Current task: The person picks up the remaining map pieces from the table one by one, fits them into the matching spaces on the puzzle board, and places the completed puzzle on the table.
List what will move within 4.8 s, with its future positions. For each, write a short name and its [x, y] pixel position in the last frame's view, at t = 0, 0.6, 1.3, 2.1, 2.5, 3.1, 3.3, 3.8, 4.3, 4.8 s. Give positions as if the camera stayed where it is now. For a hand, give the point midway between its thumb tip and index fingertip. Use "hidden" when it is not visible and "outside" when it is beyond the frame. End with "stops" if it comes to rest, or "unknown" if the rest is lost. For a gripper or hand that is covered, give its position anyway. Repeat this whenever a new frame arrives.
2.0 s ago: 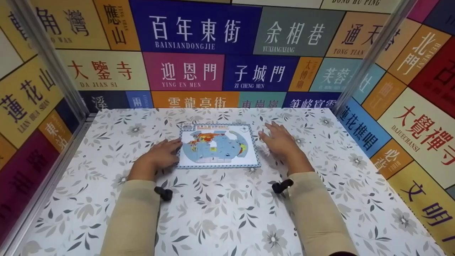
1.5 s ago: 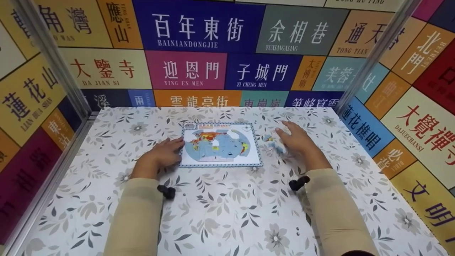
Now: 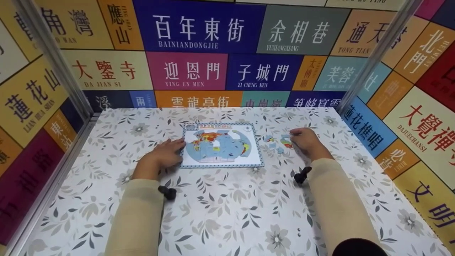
thin pale blue map strip piece: [285, 135] [285, 135] [285, 135] [277, 130] [265, 128] [242, 127] [237, 127] [223, 127] [211, 127] [206, 129]
right hand: [295, 132] [294, 133] [295, 133] [287, 126] [276, 125] [253, 125] [248, 124] [234, 123] [222, 124] [217, 127]

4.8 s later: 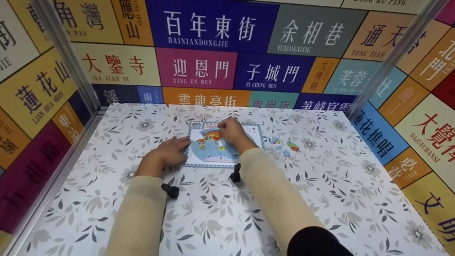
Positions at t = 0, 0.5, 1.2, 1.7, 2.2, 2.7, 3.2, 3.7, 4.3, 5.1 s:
right hand: [223, 126] [223, 127] [224, 126] [237, 120] [255, 120] [281, 123] [294, 129] [298, 133] [299, 139] [297, 144]

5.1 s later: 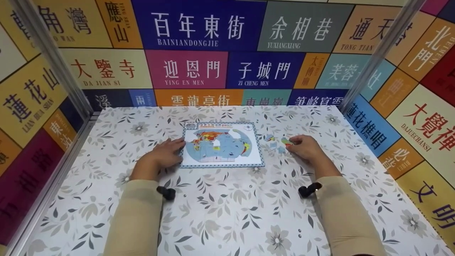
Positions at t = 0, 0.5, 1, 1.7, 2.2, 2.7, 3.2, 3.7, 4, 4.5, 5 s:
green and orange map piece: [286, 142] [285, 140] [281, 138] [263, 136] [246, 134] [236, 132] stops
right hand: [291, 140] [291, 140] [287, 136] [269, 134] [253, 132] [241, 130] stops

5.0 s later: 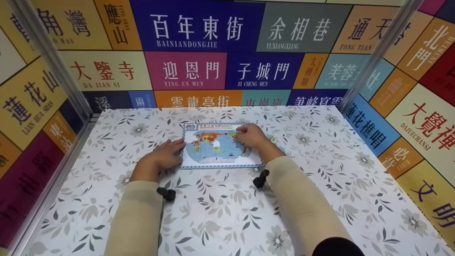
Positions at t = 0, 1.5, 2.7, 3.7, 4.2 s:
right hand: [239, 130] [274, 130] [277, 142] stops

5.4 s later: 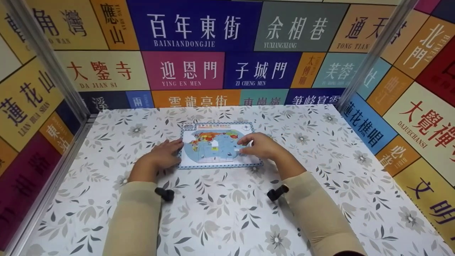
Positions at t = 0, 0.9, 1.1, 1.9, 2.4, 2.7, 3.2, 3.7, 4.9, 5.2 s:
light blue ocean map piece: [240, 146] [234, 156] stops
right hand: [243, 145] [242, 155] [242, 155] [242, 155] [244, 152] [249, 147] [264, 142] [278, 142] [283, 147] [283, 147]

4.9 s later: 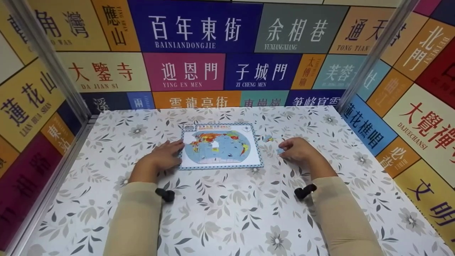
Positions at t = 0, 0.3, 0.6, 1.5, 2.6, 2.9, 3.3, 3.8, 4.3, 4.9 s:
small blue ocean map piece: [279, 151] [279, 150] [273, 148] [243, 146] [217, 142] stops
right hand: [283, 148] [283, 148] [277, 146] [248, 143] [220, 138] stops

